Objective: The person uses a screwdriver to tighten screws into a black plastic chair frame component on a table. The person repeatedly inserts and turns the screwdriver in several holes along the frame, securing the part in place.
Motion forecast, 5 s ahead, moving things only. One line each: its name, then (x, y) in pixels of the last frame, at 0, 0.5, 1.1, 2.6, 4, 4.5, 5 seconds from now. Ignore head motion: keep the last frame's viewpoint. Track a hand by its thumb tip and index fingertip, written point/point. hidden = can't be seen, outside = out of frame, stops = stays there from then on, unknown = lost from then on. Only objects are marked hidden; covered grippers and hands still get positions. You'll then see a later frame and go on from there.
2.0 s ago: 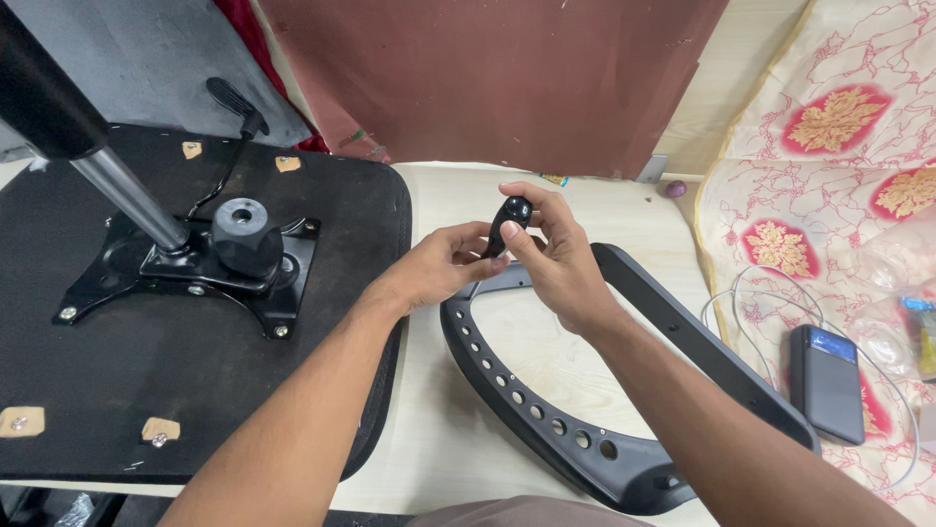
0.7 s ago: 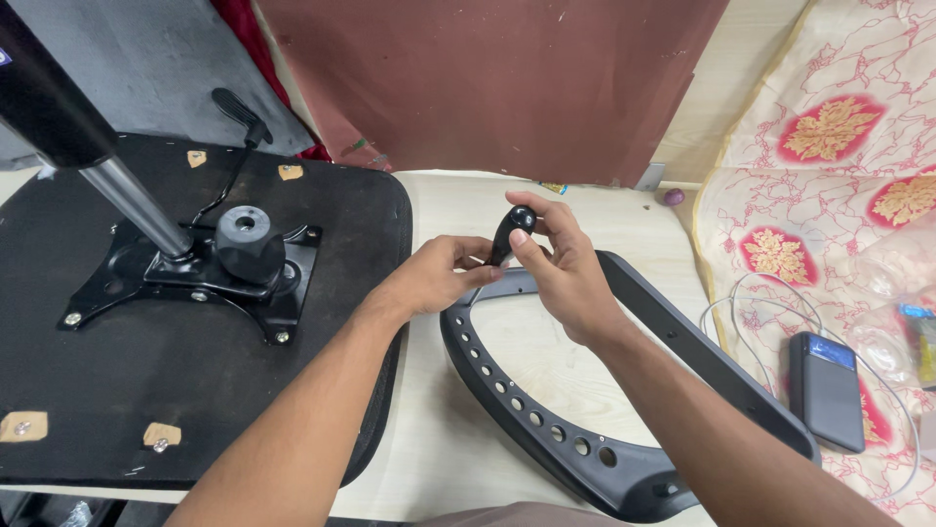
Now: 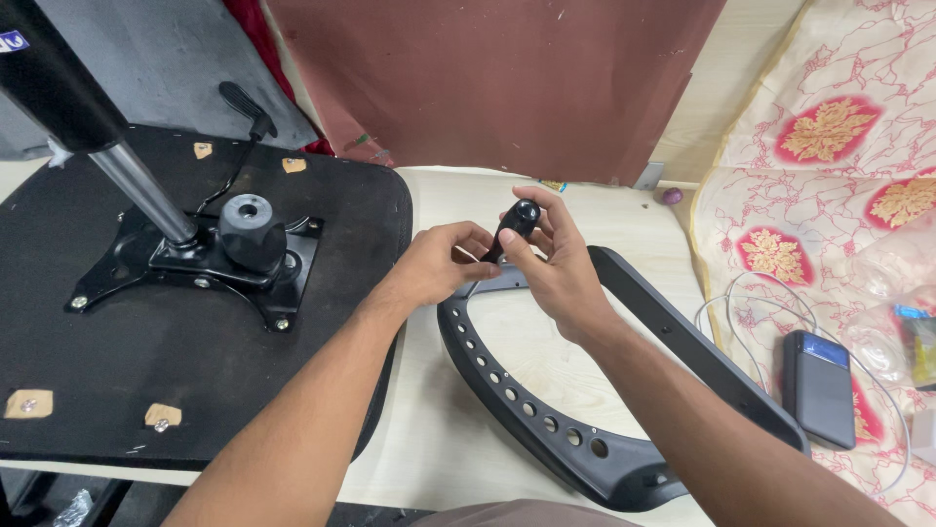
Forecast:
black-handled screwdriver: (500, 243) (521, 248) (525, 250) (531, 337) (508, 332) (500, 337) (525, 314)
left hand: (496, 274)/(489, 250) (458, 293)/(466, 291) (459, 299)/(462, 299) (453, 293)/(447, 270) (456, 294)/(448, 274) (455, 294)/(447, 276) (456, 290)/(452, 264)
right hand: (504, 239)/(513, 196) (523, 228)/(531, 185) (531, 234)/(536, 192) (486, 298)/(492, 280) (468, 302)/(484, 278) (468, 301)/(489, 278) (509, 267)/(517, 251)

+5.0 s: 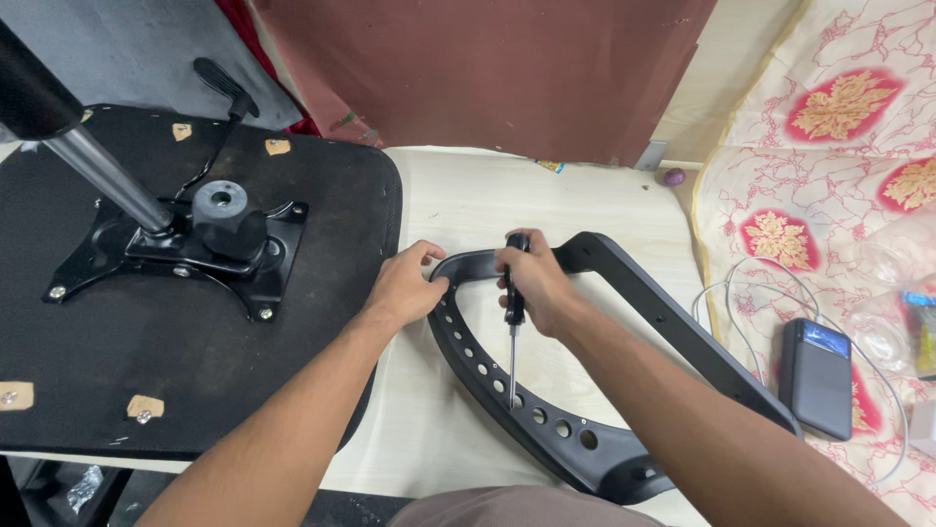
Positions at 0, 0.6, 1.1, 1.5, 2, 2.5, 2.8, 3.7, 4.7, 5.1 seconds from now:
black-handled screwdriver: (515, 305) (529, 304) (516, 316) (518, 326) (518, 321) (518, 323) (528, 326) (534, 331) (540, 324) (532, 319)
left hand: (444, 281)/(440, 253) (492, 354)/(511, 337) (491, 344)/(503, 346) (496, 345)/(506, 346) (515, 344)/(518, 317) (538, 355)/(504, 341) (528, 351)/(532, 327) (532, 355)/(535, 334) (539, 355)/(534, 332) (530, 353)/(522, 335)
right hand: (498, 256)/(507, 239) (530, 269)/(543, 246) (510, 298)/(522, 264) (520, 304)/(544, 284) (521, 327)/(517, 285) (527, 308)/(525, 280) (541, 330)/(530, 298) (567, 312)/(550, 297) (567, 307)/(547, 292) (565, 298)/(528, 285)

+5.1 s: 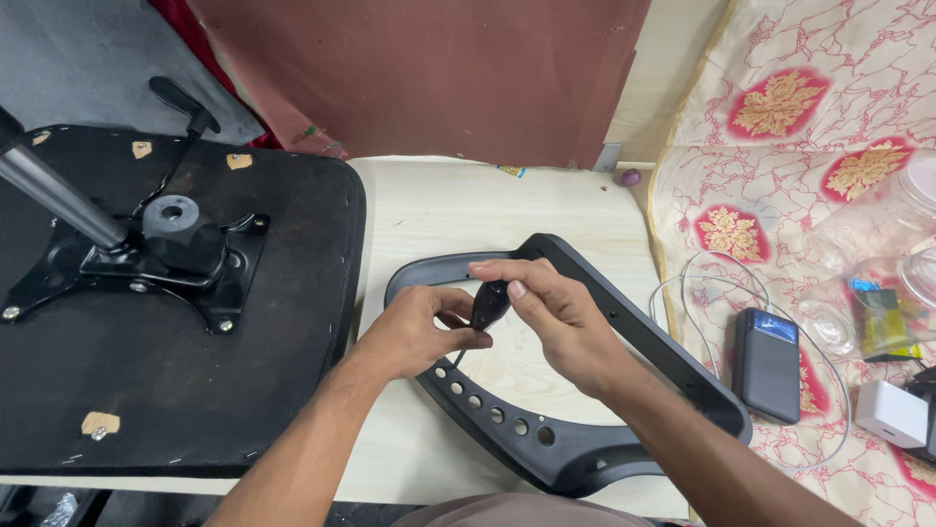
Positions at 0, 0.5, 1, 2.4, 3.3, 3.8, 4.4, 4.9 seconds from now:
black-handled screwdriver: (484, 312) (478, 310) (480, 304) (444, 320) (445, 262) (437, 255) (446, 268) (446, 272)
black plastic chair armrest frame: (474, 411) (474, 411) (474, 411) (458, 428) (464, 363) stops
left hand: (486, 345)/(480, 329) (495, 343)/(474, 324) (483, 334)/(479, 314) (451, 346)/(457, 328) (458, 282)/(453, 271) (458, 276)/(441, 263) (456, 288)/(461, 277) (467, 294)/(454, 277)
right hand: (509, 288)/(476, 278) (492, 285)/(488, 263) (504, 279)/(478, 269) (556, 287)/(566, 231) (548, 234)/(542, 203) (428, 240)/(444, 197) (453, 250)/(441, 233) (455, 246)/(438, 229)

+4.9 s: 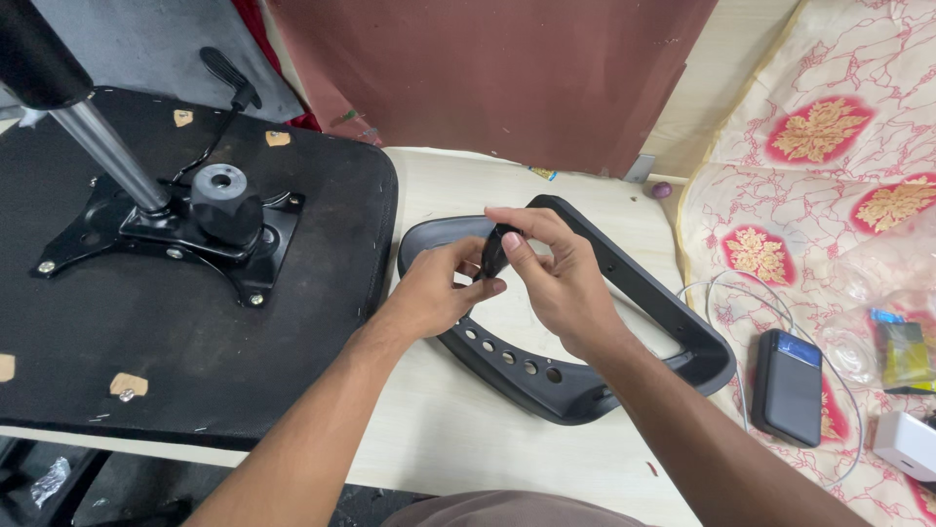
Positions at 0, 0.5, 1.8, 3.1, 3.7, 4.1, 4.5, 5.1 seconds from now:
right hand: (507, 238)/(490, 219) (499, 230)/(496, 217) (512, 242)/(496, 226) (515, 233)/(511, 214) (516, 246)/(503, 230) (507, 238)/(514, 219) (521, 245)/(505, 225) (506, 239)/(498, 230)

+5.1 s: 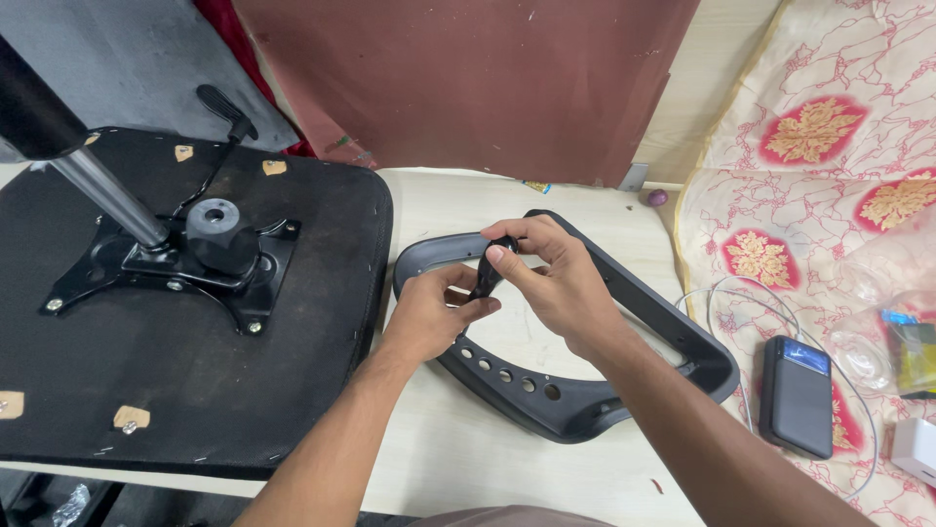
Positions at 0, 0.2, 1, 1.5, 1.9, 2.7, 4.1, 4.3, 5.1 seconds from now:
left hand: (497, 306)/(484, 295) (498, 301)/(496, 281) (502, 302)/(497, 285) (502, 299)/(485, 295) (499, 297)/(499, 281) (498, 300)/(500, 286) (492, 300)/(491, 277) (488, 303)/(492, 280) (495, 304)/(487, 290)
right hand: (490, 253)/(483, 245) (497, 250)/(485, 242) (494, 253)/(485, 242) (499, 248)/(507, 227) (504, 251)/(494, 233) (509, 249)/(499, 234) (512, 243)/(501, 227) stops

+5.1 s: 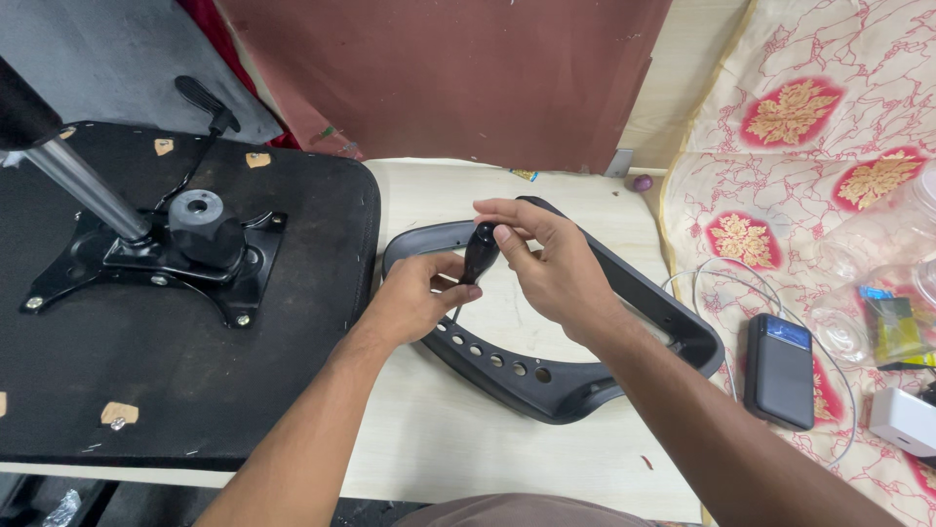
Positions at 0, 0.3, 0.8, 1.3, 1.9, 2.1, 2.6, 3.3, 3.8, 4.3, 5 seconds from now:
left hand: (481, 294)/(473, 280) (491, 298)/(460, 291) (481, 295)/(473, 280) (490, 291)/(488, 269) (480, 294)/(474, 276) (474, 293)/(470, 277) (476, 292)/(475, 269) (486, 289)/(481, 275) (485, 291)/(475, 274) (490, 301)/(463, 287) (496, 303)/(465, 288)
right hand: (495, 231)/(478, 214) (478, 240)/(483, 228) (489, 237)/(483, 214) (501, 237)/(494, 220) (476, 240)/(475, 224) (477, 239)/(470, 216) (481, 236)/(467, 220) (483, 249)/(479, 215) (483, 240)/(480, 213) (479, 240)/(492, 218) (478, 247)/(491, 210)

